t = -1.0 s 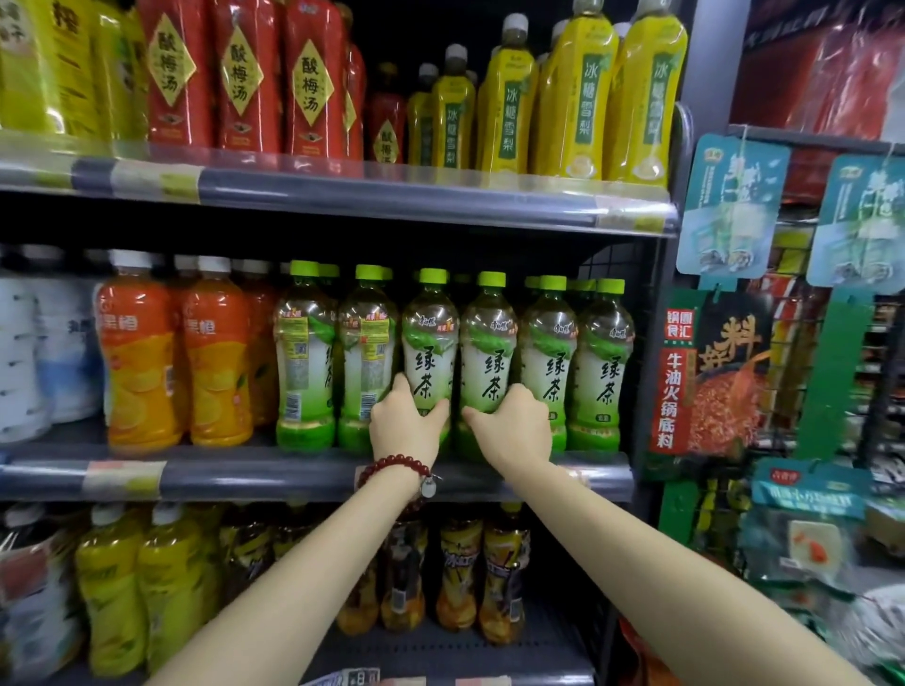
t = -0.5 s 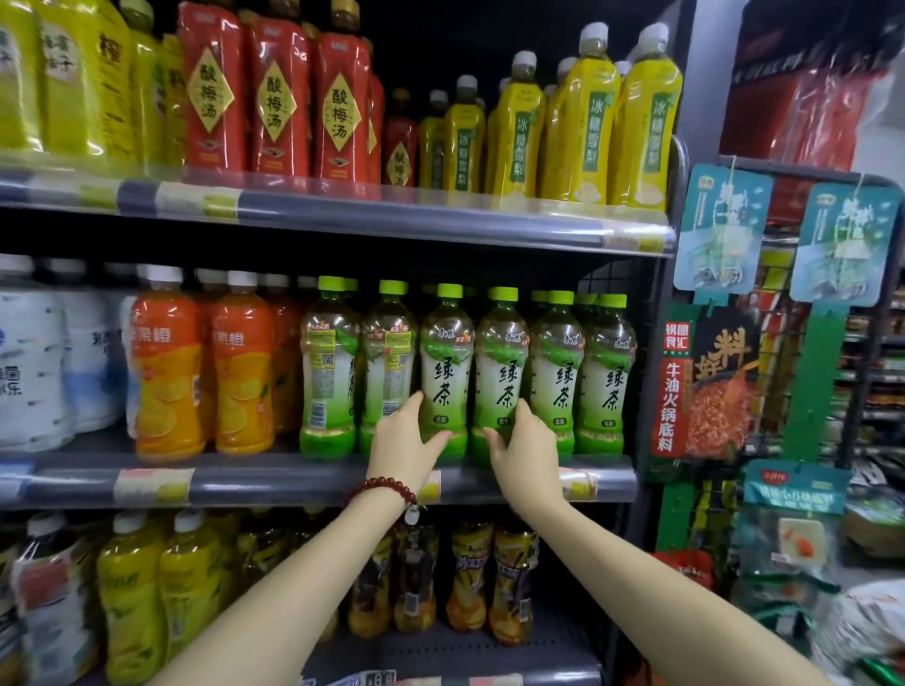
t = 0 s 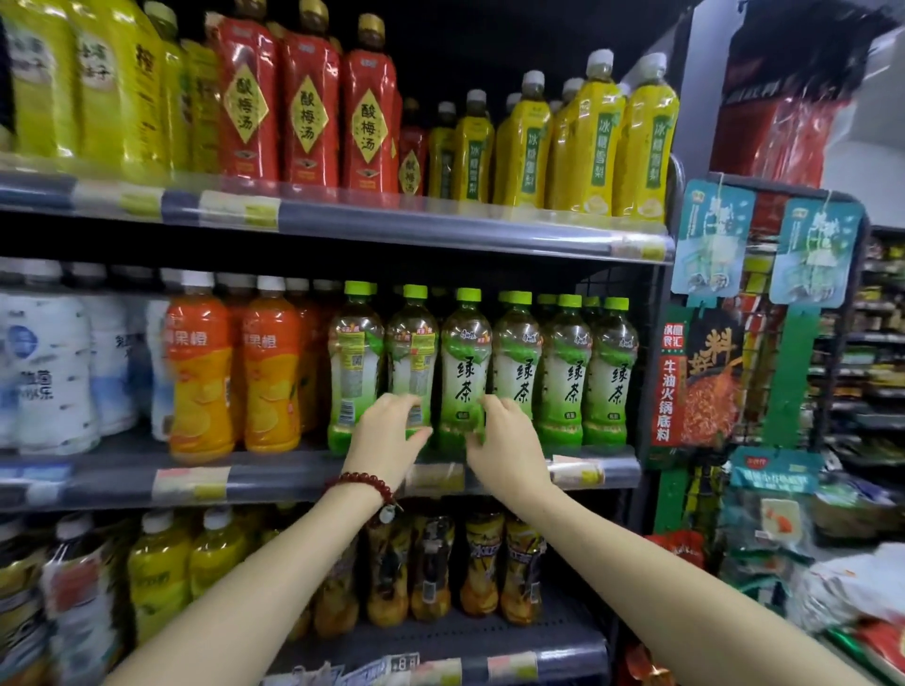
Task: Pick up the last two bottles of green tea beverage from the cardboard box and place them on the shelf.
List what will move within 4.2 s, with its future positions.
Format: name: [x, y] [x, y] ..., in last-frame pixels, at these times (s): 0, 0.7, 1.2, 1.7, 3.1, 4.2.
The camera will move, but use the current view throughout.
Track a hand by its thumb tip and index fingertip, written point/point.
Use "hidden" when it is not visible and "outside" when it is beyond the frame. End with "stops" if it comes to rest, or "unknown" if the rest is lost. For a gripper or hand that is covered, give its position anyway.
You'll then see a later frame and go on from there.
left hand: [431, 420]/[422, 393] [360, 413]/[331, 371] [373, 404]/[332, 380] [368, 410]/[345, 386] [371, 403]/[346, 386] [411, 420]/[384, 413]
right hand: [474, 429]/[478, 407] [398, 409]/[420, 384] [392, 397]/[418, 379] [382, 399]/[424, 376] [404, 396]/[439, 381] [455, 419]/[462, 390]

